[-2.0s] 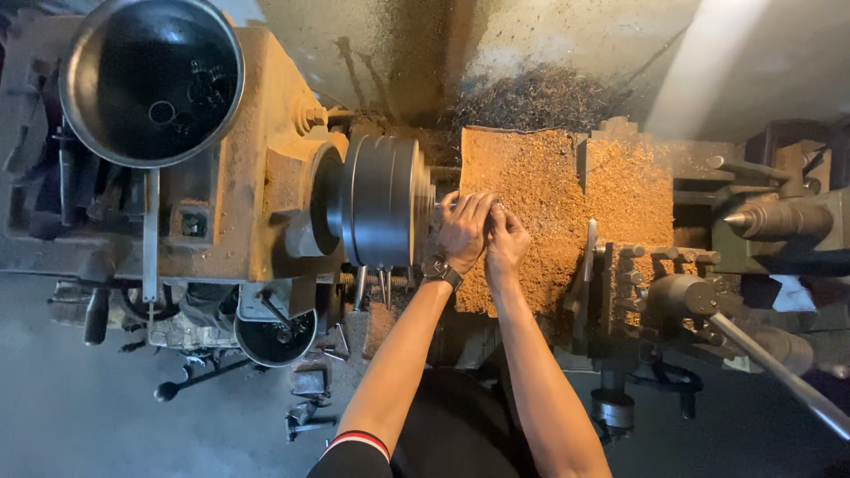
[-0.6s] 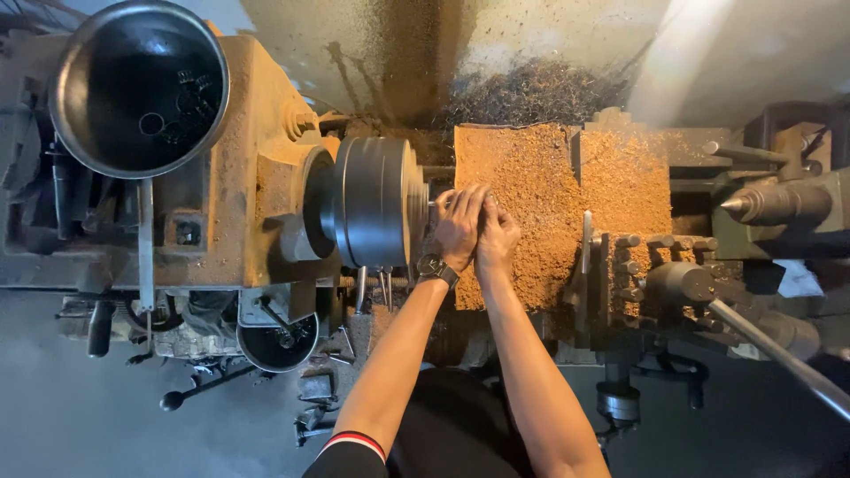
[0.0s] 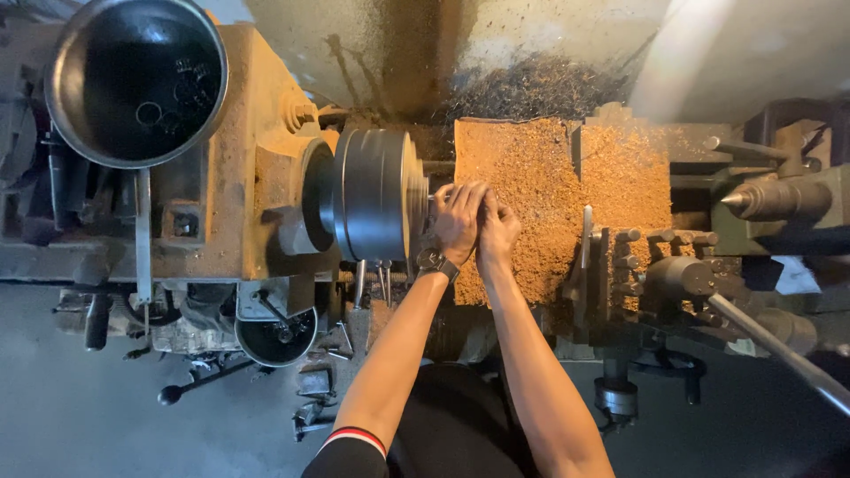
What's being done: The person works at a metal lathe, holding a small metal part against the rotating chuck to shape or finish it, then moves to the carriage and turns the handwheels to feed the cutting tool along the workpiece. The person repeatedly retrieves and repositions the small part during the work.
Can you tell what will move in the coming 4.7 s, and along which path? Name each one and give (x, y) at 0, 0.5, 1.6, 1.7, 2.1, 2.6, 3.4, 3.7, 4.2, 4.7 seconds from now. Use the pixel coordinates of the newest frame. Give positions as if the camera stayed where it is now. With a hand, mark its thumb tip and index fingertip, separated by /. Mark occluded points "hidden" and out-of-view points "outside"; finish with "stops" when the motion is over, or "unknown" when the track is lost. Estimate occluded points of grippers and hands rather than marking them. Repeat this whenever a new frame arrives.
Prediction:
small metal ring: hidden (493, 198) hidden hidden hidden hidden hidden hidden (521, 234) (503, 275)
left hand: (477, 194)/(482, 178) (481, 201)/(486, 186) (484, 198)/(486, 183) (484, 199)/(488, 184) (484, 196)/(488, 181) (482, 200)/(487, 182) (483, 198)/(486, 182) (486, 200)/(489, 183) (493, 253)/(492, 235) (496, 283)/(500, 272)
right hand: (492, 194)/(482, 198) (492, 198)/(483, 197) (492, 198)/(482, 203) (494, 195)/(481, 204) (493, 196)/(483, 203) (492, 199)/(483, 205) (494, 197)/(483, 203) (496, 195)/(486, 198) (513, 238)/(525, 223) (500, 293)/(511, 264)

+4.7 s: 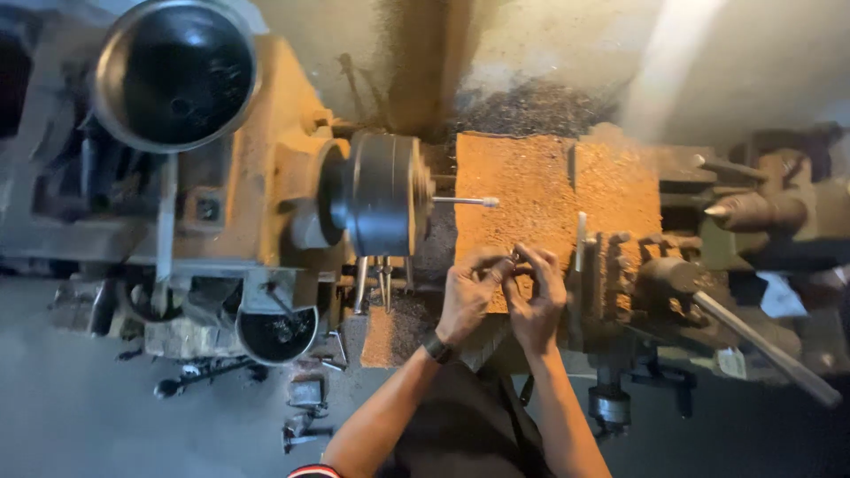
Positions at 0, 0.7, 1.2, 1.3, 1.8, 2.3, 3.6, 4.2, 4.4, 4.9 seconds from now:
small metal ring: (182, 109) (182, 109) (182, 109) (182, 109) (283, 170) (410, 248) hidden (499, 201) hidden hidden
left hand: (506, 265)/(510, 256) (290, 342)/(279, 341) (57, 317)/(22, 311) (78, 212)/(50, 195) (170, 56)/(172, 55) (402, 251)/(406, 229) (496, 249)/(498, 230) (492, 201)/(498, 187) (492, 202)/(494, 185) (495, 198)/(499, 180)
right hand: (509, 273)/(521, 244) (383, 351)/(372, 337) (404, 306)/(398, 291) (414, 303)/(412, 287) (464, 295)/(462, 279) (469, 285)/(465, 269) (530, 229)/(533, 221) (499, 207)/(497, 200) (498, 202)/(494, 198) (504, 199)/(494, 204)

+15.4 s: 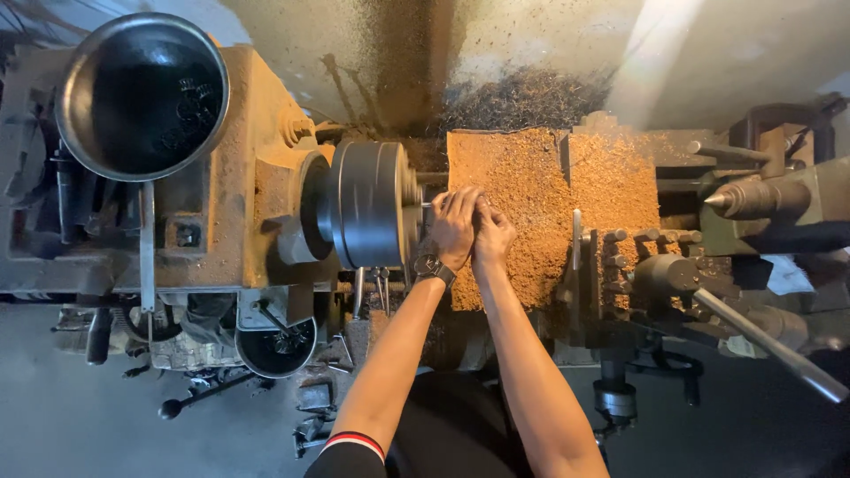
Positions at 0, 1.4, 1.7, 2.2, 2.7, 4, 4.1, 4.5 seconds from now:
small metal ring: hidden (480, 210) (513, 250) (500, 267) (495, 248) hidden hidden hidden
left hand: (478, 201)/(478, 187) (468, 213)/(473, 190) (482, 271)/(486, 262) (481, 265)/(499, 269) (485, 262)/(488, 251) (477, 200)/(477, 184) stops
right hand: (484, 202)/(477, 203) (489, 196)/(481, 214) (506, 255)/(523, 241) (490, 279)/(507, 257) (505, 258)/(496, 246) (485, 201)/(475, 199) (486, 201)/(478, 202) (488, 202)/(481, 209)

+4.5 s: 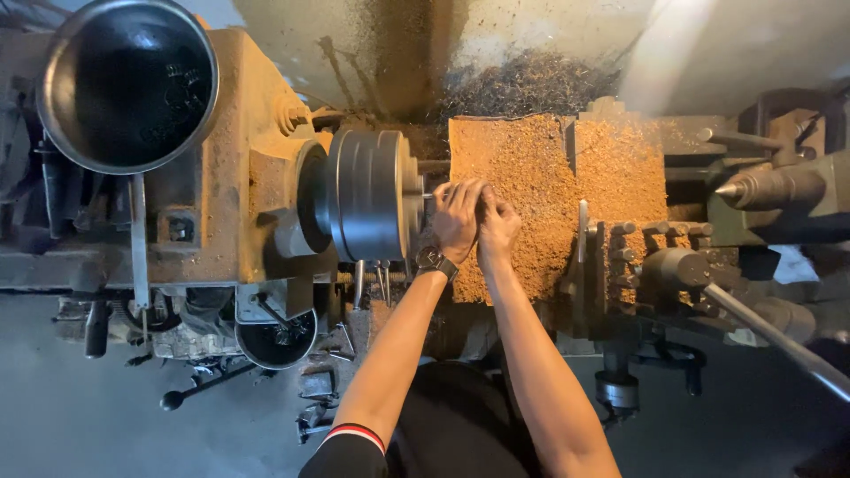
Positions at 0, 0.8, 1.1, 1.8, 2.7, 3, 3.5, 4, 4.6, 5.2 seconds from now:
left hand: (480, 193)/(482, 178) (476, 194)/(480, 176) (476, 194)/(478, 178) (476, 194)/(478, 179) (477, 192)/(481, 177) (477, 191)/(480, 175) (477, 192)/(481, 177) (477, 196)/(480, 179) (497, 243)/(490, 219) (493, 270)/(501, 261)
right hand: (489, 194)/(482, 201) (487, 193)/(476, 197) (485, 195)/(478, 191) (490, 191)/(480, 198) (488, 191)/(479, 193) (487, 192)/(478, 194) (488, 192)/(478, 195) (491, 189)/(476, 199) (519, 203)/(508, 210) (504, 274)/(525, 251)

